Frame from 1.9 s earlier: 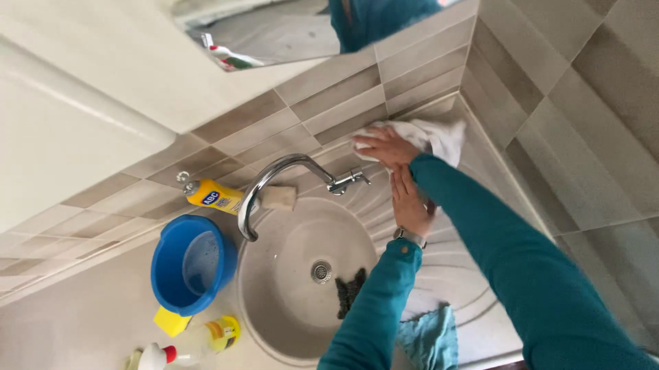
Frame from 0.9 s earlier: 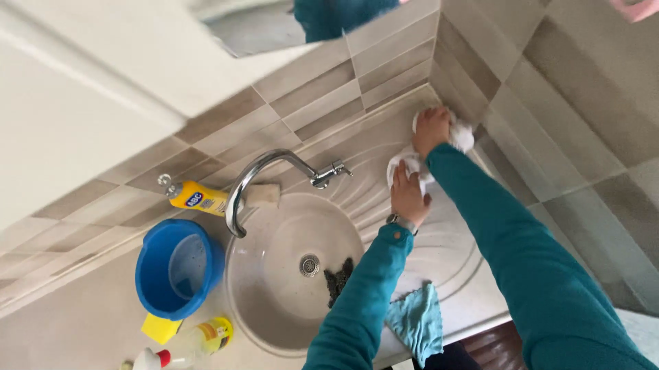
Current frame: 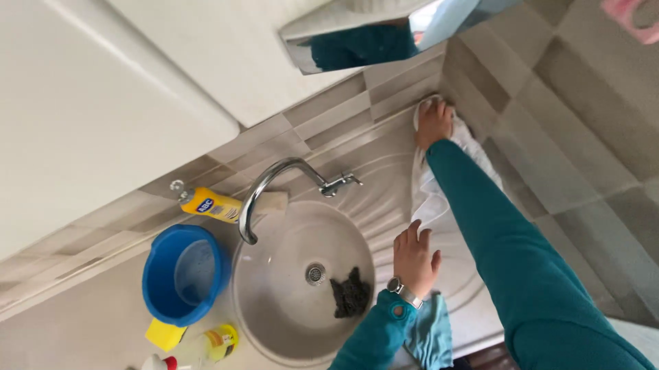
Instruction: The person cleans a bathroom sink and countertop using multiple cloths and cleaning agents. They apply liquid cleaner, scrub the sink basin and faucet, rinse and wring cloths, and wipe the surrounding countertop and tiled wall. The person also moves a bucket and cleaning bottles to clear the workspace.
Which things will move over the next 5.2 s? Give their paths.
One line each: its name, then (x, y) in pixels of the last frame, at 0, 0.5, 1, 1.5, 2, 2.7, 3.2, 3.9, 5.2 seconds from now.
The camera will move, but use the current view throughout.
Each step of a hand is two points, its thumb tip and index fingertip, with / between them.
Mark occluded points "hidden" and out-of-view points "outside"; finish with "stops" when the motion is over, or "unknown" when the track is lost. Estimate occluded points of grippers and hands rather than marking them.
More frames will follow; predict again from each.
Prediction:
white towel: (441, 170) (435, 195) (424, 179) (460, 217) (419, 246) (496, 314) (470, 308) (371, 327) (527, 315)
clear spray bottle with red and white trigger: (201, 349) (201, 349) (201, 349) (201, 349) (201, 349) (201, 349) (198, 356) (303, 308) (430, 113)
left hand: (436, 255)/(428, 234) (455, 242)/(431, 211) (420, 232)/(402, 212) (446, 263)/(435, 241) (424, 301)/(409, 283) (346, 369)/(346, 348) (207, 361)/outside (340, 334)/(300, 300) (439, 138)/(419, 100)
right hand: (420, 119)/(425, 104) (434, 167)/(445, 151) (384, 167)/(388, 137) (431, 211)/(431, 182) (374, 259)/(363, 225) (481, 309)/(462, 270) (463, 296)/(438, 261) (363, 308)/(357, 278) (527, 287)/(514, 272)

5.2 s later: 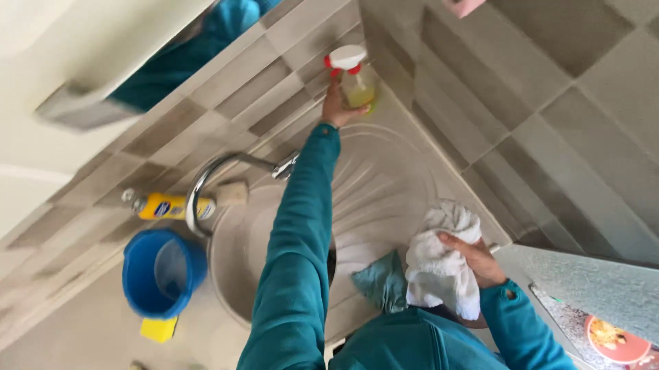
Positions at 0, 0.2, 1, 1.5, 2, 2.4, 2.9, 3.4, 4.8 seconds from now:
white towel: (443, 259) (431, 247) (421, 238) (339, 285) (380, 267) (429, 255) (415, 251) (332, 242) (231, 194)
yellow ABC cleaner bottle: (173, 207) (173, 207) (169, 203) (159, 301) (306, 267) (317, 112) (323, 88) (318, 105) (318, 105)
left hand: (369, 107)/(346, 73) (355, 168)/(341, 152) (173, 195)/(145, 208) (174, 307)/(122, 312) (323, 285)/(271, 251) (334, 115)/(301, 105) (343, 103)/(306, 95) (337, 279)/(317, 251) (253, 337)/(254, 325)
right hand: (440, 235)/(434, 223) (425, 225)/(443, 205) (422, 235)/(416, 199) (334, 302)/(330, 255) (356, 263)/(377, 223) (419, 239)/(451, 207) (414, 243)/(423, 204) (337, 216)/(325, 224) (218, 186)/(219, 155)

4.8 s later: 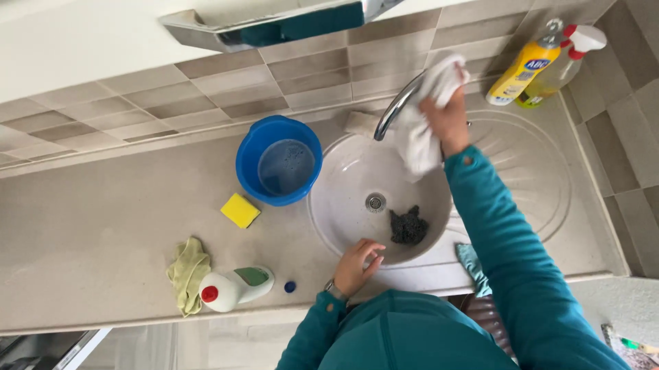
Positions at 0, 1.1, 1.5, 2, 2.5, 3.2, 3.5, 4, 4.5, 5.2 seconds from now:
white towel: (427, 115) (380, 206) (410, 268) (486, 282) (568, 316) (563, 258) (411, 256) (355, 298) (356, 284) (379, 276)
blue plastic basin: (278, 160) (278, 160) (274, 158) (320, 204) (492, 204) (545, 165) stops
beige sponge: (362, 124) (362, 124) (362, 124) (362, 124) (362, 124) (362, 124) (362, 124) (358, 118) (387, 170) (430, 164)
left hand: (380, 256)/(383, 246) (335, 204)/(325, 197) (281, 183)/(278, 192) (311, 239)/(308, 242) (465, 233)/(457, 227) (494, 215)/(487, 199) (409, 264)/(399, 258) (357, 312)/(343, 294) (356, 297)/(350, 281) (377, 286)/(370, 272)
right hand: (422, 102)/(444, 73) (361, 214)/(349, 185) (408, 282)/(387, 242) (485, 297)/(475, 246) (575, 330)/(563, 278) (567, 266)/(575, 225) (424, 189)/(431, 206) (363, 128)/(355, 117) (384, 156)/(378, 162) (436, 152)/(440, 161)

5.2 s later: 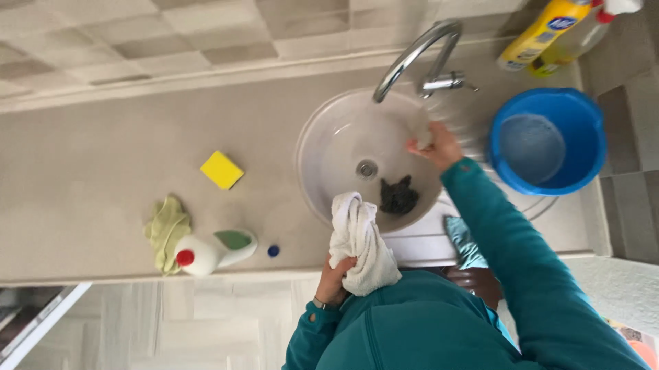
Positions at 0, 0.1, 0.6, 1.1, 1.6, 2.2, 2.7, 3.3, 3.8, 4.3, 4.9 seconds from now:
white towel: (360, 245) (374, 237) (392, 234) (376, 236) (325, 264) (371, 242) (406, 239) (396, 210) (371, 180) (274, 159) (268, 161)
beige sponge: (423, 132) (473, 90) (475, 78) (478, 68) stops
yellow sponge: (221, 170) (221, 170) (221, 170) (221, 170) (215, 167) (438, 128) (481, 55) hidden hidden hidden (487, 56)
white bottle with red cap: (213, 252) (213, 252) (213, 252) (213, 252) (213, 252) (213, 252) (213, 252) (213, 252) (213, 252) (198, 248) (500, 128)
left hand: (357, 255)/(352, 240) (374, 248)/(370, 234) (392, 249)/(387, 241) (364, 257)/(362, 235) (307, 282)/(309, 269) (362, 256)/(366, 237) (409, 247)/(402, 233) (388, 246)/(375, 214) (224, 255)/(162, 248) (230, 255)/(175, 242) (493, 201)/(467, 129)
right hand: (431, 118)/(434, 129) (486, 81)/(489, 85) (480, 67)/(477, 60) (375, 144)/(385, 121) (229, 182)/(195, 167) (430, 144)/(446, 109) (483, 68)/(483, 38) (404, 225)/(384, 179) (372, 194)/(362, 176) (278, 202)/(280, 167) (485, 166)/(530, 121)

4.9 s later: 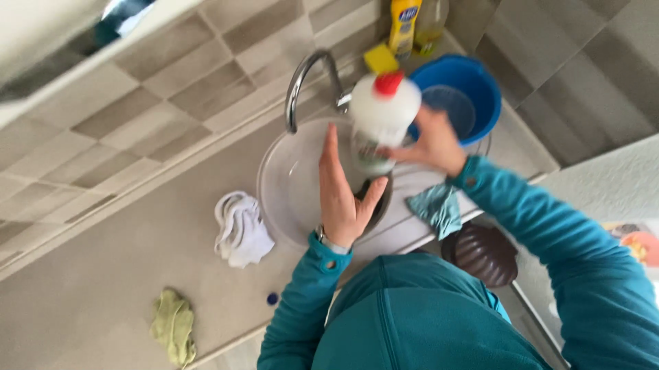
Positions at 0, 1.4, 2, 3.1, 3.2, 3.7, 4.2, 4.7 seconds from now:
white bottle with red cap: (381, 118) (453, 16) hidden hidden (422, 52) stops
small blue bottle cap: (272, 298) (272, 298) (272, 298) (431, 175) (471, 165) (502, 148) stops
left hand: (380, 177)/(331, 134) (373, 192)/(369, 185) (308, 272)/(302, 270) (270, 268)/(264, 262) (265, 269)/(262, 268) (243, 274)/(238, 273) (293, 362)/(303, 321) (262, 280)/(233, 273)
right hand: (383, 152)/(395, 104) (441, 37)/(473, 2) (374, 155)/(370, 135) (429, 180)/(433, 172) (466, 166)/(472, 162) (423, 185)/(422, 175) (373, 283)/(360, 276) (375, 291)/(361, 271)

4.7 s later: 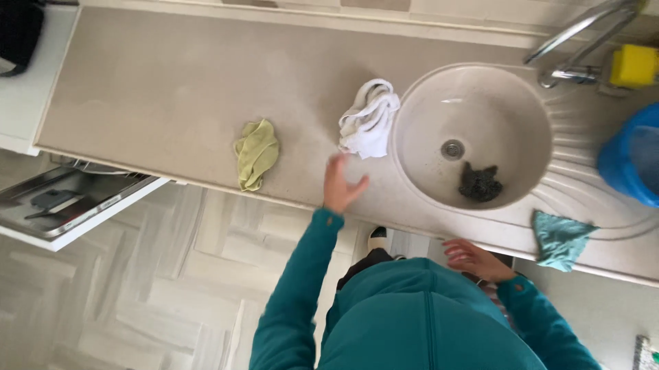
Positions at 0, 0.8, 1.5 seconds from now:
white towel: (369, 119) (449, 222) (383, 161)
left hand: (368, 181)/(351, 157) (459, 279)/(442, 244) (308, 235)/(312, 224)
right hand: (449, 265)/(444, 241) (454, 232)/(434, 227) (352, 165)/(392, 143)

